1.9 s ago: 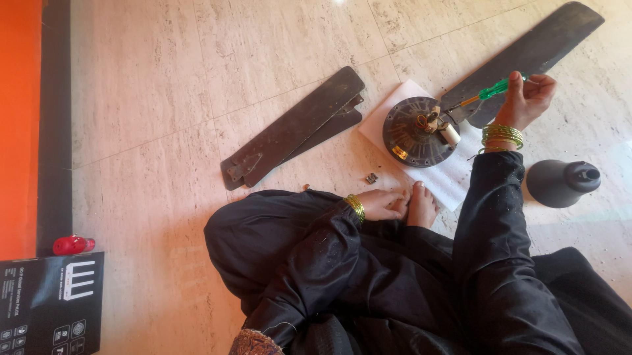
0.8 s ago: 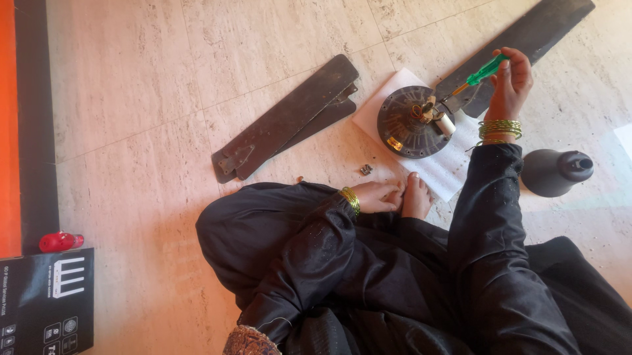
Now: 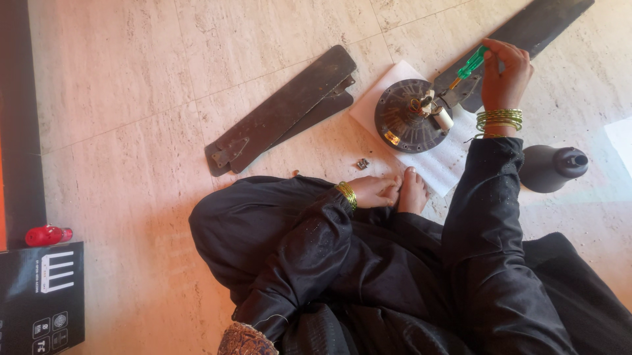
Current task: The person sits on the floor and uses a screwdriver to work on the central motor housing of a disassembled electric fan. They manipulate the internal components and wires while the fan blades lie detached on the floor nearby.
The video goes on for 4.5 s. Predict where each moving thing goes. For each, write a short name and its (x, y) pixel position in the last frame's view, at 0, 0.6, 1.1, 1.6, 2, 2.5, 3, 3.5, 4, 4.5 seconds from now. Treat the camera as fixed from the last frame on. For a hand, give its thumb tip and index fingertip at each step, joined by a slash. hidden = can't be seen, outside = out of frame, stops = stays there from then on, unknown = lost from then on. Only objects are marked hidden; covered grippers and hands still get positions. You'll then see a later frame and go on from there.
right hand: (488, 55)/(487, 42) (490, 55)/(486, 49) (499, 60)/(501, 48) (489, 60)/(495, 50) (479, 63)/(492, 53) (489, 62)/(496, 48) (486, 54)/(490, 53) (486, 58)/(494, 57) (490, 61)/(496, 51) (489, 54)/(492, 52)

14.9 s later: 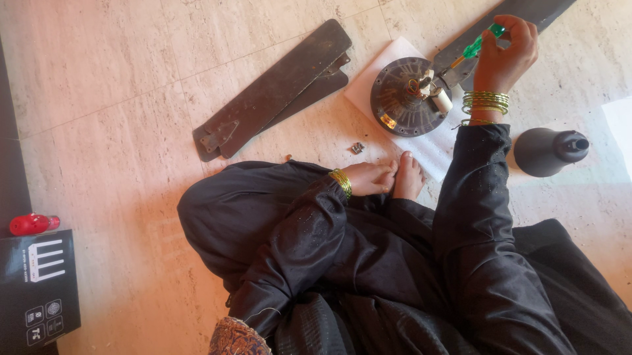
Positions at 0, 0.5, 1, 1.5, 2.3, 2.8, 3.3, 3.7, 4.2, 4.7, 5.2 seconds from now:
right hand: (489, 35)/(497, 23) (485, 34)/(498, 27) (501, 31)/(507, 13) (501, 31)/(508, 34) (509, 33)/(512, 24) (494, 33)/(503, 41) (498, 30)/(507, 26) (505, 33)/(505, 33) (510, 32)/(514, 26) (496, 32)/(505, 38) (509, 33)/(508, 26)

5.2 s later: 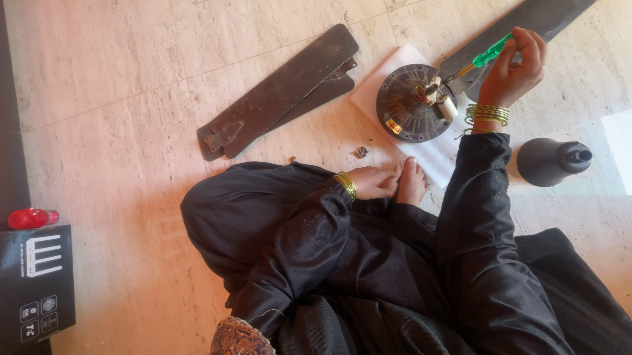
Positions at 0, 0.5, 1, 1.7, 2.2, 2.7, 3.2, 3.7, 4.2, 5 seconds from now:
left hand: (391, 195)/(394, 176) (391, 195)/(394, 176) (390, 195)/(396, 172) (388, 194)/(396, 171) (393, 193)/(397, 175) (392, 195)/(399, 172) (390, 195)/(396, 172) (392, 194)/(399, 173) (392, 193)/(399, 170) (395, 168)/(396, 147)
right hand: (513, 40)/(512, 32) (499, 41)/(505, 44) (501, 40)/(497, 27) (508, 34)/(509, 33) (500, 33)/(505, 28) (500, 38)/(505, 32) (511, 39)/(510, 28) (510, 37)/(516, 20) (511, 40)/(519, 26) (507, 39)/(511, 28)

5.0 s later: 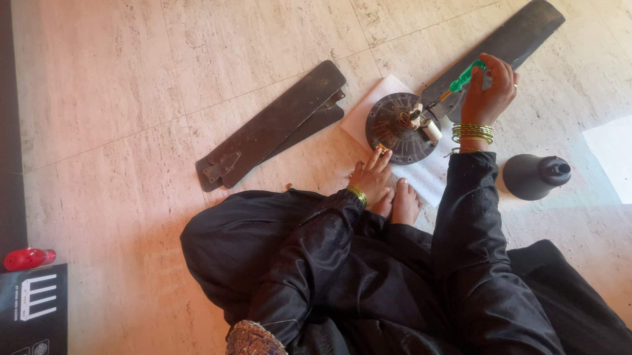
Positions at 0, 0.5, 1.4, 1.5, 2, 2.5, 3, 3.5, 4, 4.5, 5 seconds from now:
left hand: (387, 189)/(387, 169) (383, 188)/(381, 176) (384, 189)/(380, 176) stops
right hand: (478, 70)/(480, 61) (473, 69)/(478, 60) (469, 69)/(477, 68) (473, 69)/(480, 64) (474, 68)/(478, 60) (461, 72)/(471, 71) (482, 73)/(483, 56) (478, 71)/(483, 66) (471, 72)/(482, 61) (473, 60)/(478, 76) (463, 74)/(470, 71)

